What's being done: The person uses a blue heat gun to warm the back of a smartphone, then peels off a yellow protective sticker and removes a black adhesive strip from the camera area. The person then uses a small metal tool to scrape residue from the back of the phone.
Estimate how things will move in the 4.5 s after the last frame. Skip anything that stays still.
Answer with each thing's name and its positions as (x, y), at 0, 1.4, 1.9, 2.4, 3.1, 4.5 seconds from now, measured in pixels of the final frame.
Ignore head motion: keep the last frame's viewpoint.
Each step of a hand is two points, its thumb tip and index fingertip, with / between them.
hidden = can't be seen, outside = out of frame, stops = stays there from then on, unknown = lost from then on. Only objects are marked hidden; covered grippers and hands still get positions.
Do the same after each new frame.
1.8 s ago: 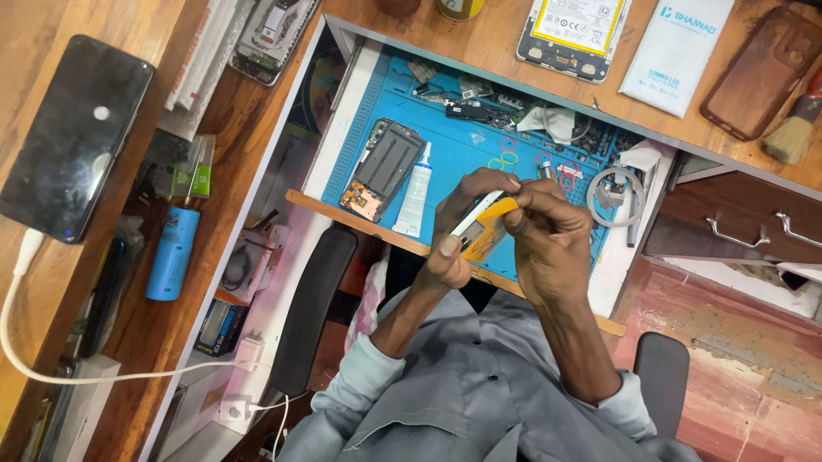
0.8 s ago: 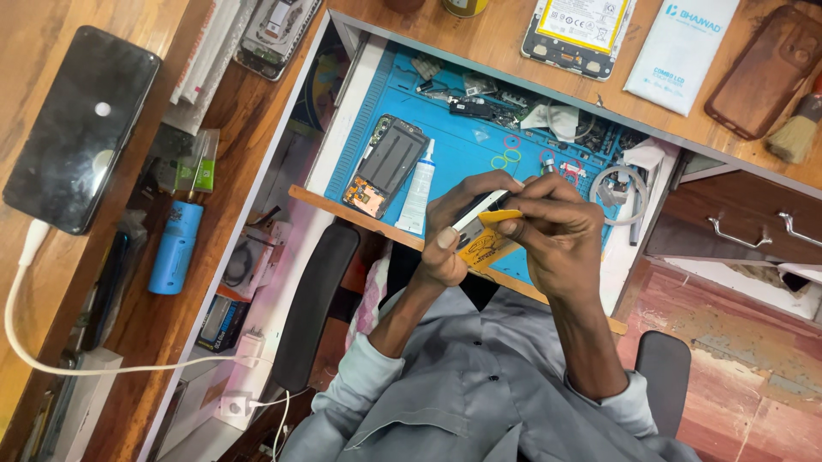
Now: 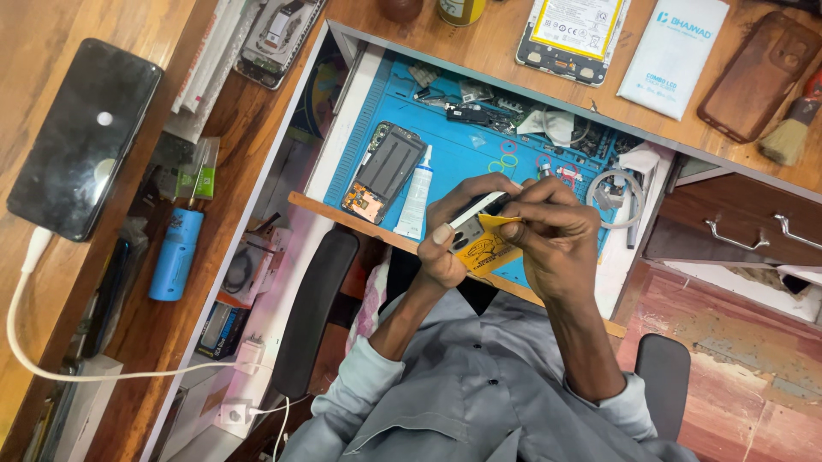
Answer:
pale green smartphone with exposed battery: (473, 219) (455, 210) (442, 199) (438, 197) (446, 195) (481, 235)
yellow phone back sticker with black underside: (492, 244) (477, 224) (468, 227) (467, 234) (480, 248) hidden
left hand: (445, 225)/(507, 188) (419, 185)/(480, 159) (401, 167)/(465, 138) (397, 171)/(460, 151) (397, 176)/(454, 162) (424, 151)/(489, 149)
right hand: (497, 232)/(504, 213) (488, 242)/(491, 211) (470, 247)/(462, 241) (474, 256)/(467, 252) (479, 262)/(475, 262) (542, 248)/(501, 231)

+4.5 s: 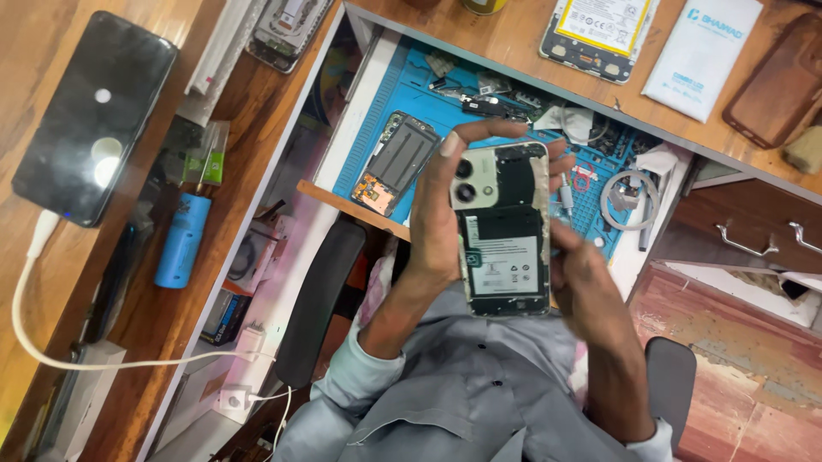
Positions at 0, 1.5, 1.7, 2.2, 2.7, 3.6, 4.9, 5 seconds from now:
pale green smartphone with exposed battery: (503, 228) (526, 222) (516, 220) (548, 239) (571, 273) (501, 263) (452, 232) (434, 226)
left hand: (449, 139)/(517, 139) (516, 180)/(521, 157) (501, 173)/(511, 153) (522, 217)/(514, 133) (509, 223)/(515, 158) (499, 216)/(531, 165) (454, 196)/(446, 152) (425, 188)/(421, 151)
right hand: (563, 244)/(518, 225) (510, 243)/(527, 210) (504, 241)/(518, 213) (580, 262)/(534, 239) (630, 282)/(542, 255) (563, 241)/(580, 220) (585, 218)/(590, 216) (539, 224)/(555, 229)

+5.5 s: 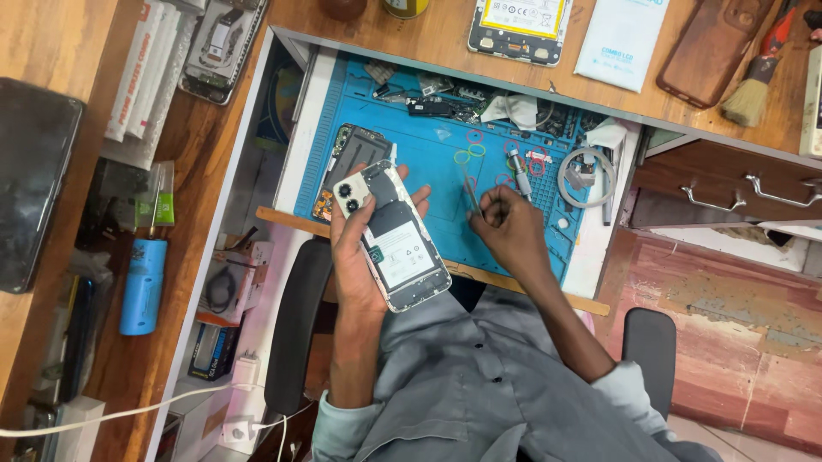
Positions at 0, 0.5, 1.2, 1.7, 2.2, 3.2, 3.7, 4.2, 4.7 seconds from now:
pale green smartphone with exposed battery: (392, 236) (387, 235) (398, 234) (404, 243) (447, 258) (476, 257) (471, 257) (468, 283) (471, 301)
yellow phone back sticker with black underside: (471, 199) (436, 175) (415, 181) stops
left hand: (367, 199)/(365, 164) (363, 201)/(355, 163) (373, 200)/(370, 162) (360, 202)/(380, 164) (399, 204)/(441, 167) (448, 204)/(472, 169) (439, 206)/(466, 171) (416, 213)/(474, 187) (468, 267)/(481, 215)
right hand: (468, 217)/(483, 209) (406, 211)/(407, 195) (449, 200)/(453, 187) (477, 174)/(466, 164) (466, 172)/(472, 157) (597, 181)/(602, 175) (592, 186)/(580, 174) (583, 182)/(572, 170) (586, 177)/(582, 166)

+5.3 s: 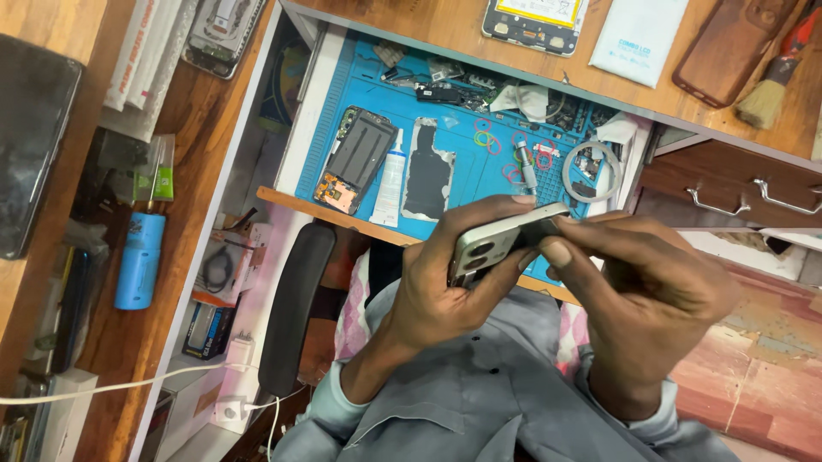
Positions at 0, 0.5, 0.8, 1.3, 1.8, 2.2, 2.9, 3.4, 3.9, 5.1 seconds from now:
pale green smartphone with exposed battery: (506, 240) (503, 241) (500, 240) (507, 258) (516, 264) (512, 271) (511, 272) (515, 263) (520, 271) (517, 276)
left hand: (525, 257)/(509, 200) (524, 258)/(503, 206) (522, 258)/(503, 200) (528, 272)/(514, 220) (535, 279)/(528, 227) (533, 286)/(528, 239) (525, 284)/(528, 234) (537, 281)/(533, 228) (533, 288)/(536, 234) (528, 291)/(535, 239)
right hand: (555, 238)/(578, 218) (547, 232)/(571, 215) (541, 228)/(568, 207) (559, 234)/(571, 218) (565, 242)/(574, 219) (560, 247)/(563, 230) (565, 255)/(561, 234) (557, 230)/(566, 219) (572, 245)/(560, 232) (577, 257)/(566, 247)

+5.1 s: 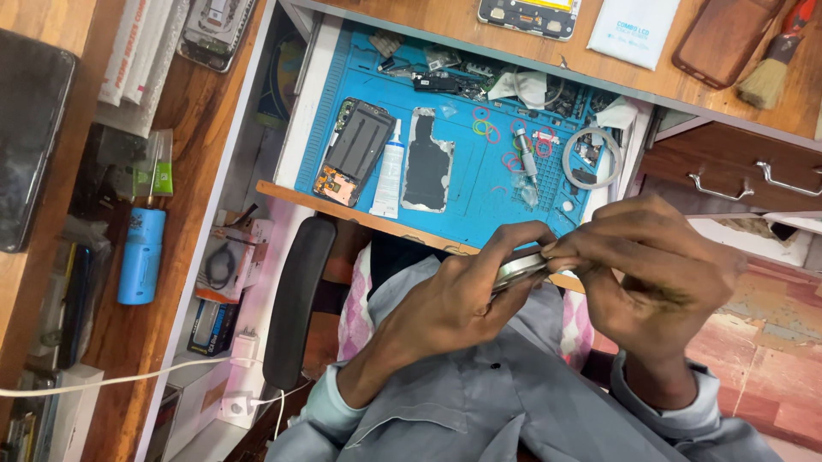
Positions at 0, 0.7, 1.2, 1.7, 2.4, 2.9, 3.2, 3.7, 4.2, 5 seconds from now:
pale green smartphone with exposed battery: (519, 272) (519, 275) (502, 273) (483, 221) (510, 215) (499, 215) (497, 219) (498, 215) (499, 212) (474, 211)
left hand: (529, 287)/(536, 234) (541, 290)/(542, 233) (523, 247)/(504, 201) (479, 173)/(462, 141) (491, 200)/(479, 123) (490, 204)/(462, 134) (483, 205)/(458, 135) (484, 213)/(461, 139) (477, 198)/(468, 137) (467, 205)/(467, 167)
right hand: (579, 251)/(567, 241) (574, 254)/(573, 241) (635, 177)/(620, 181) (545, 230)/(524, 218) (522, 238)/(538, 231) (507, 243)/(522, 235) (505, 247)/(518, 236) (505, 250)/(517, 235) (511, 242)/(522, 236) (489, 254)/(495, 232)

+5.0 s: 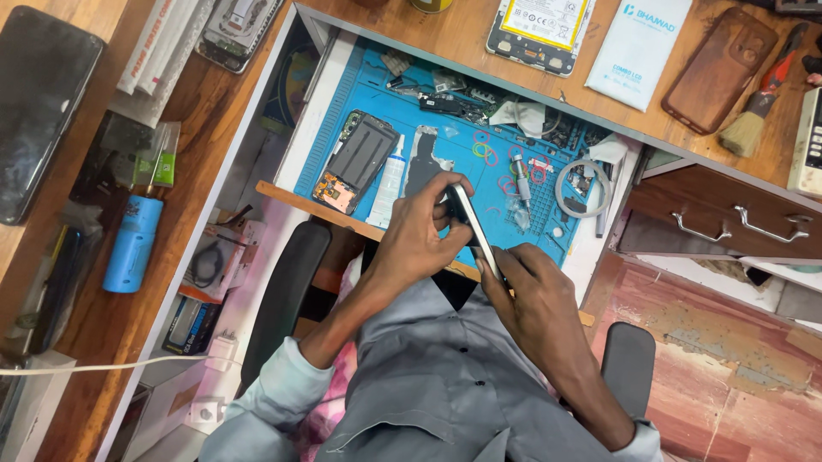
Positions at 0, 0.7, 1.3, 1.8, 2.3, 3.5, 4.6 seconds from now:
pale green smartphone with exposed battery: (473, 231) (484, 234) (488, 233) (509, 239) (510, 235) (472, 279) (475, 291)
left hand: (467, 225)/(469, 190) (468, 222)/(473, 170) (476, 215)/(477, 171) (488, 220)/(480, 159) (489, 212)/(477, 144) (433, 200)/(476, 167) (482, 272)/(449, 187)
right hand: (485, 273)/(491, 252) (492, 265)/(501, 250) (499, 261)/(508, 245) (515, 258)/(519, 244) (524, 247)/(525, 252) (491, 242)/(476, 176) (485, 259)/(463, 203)

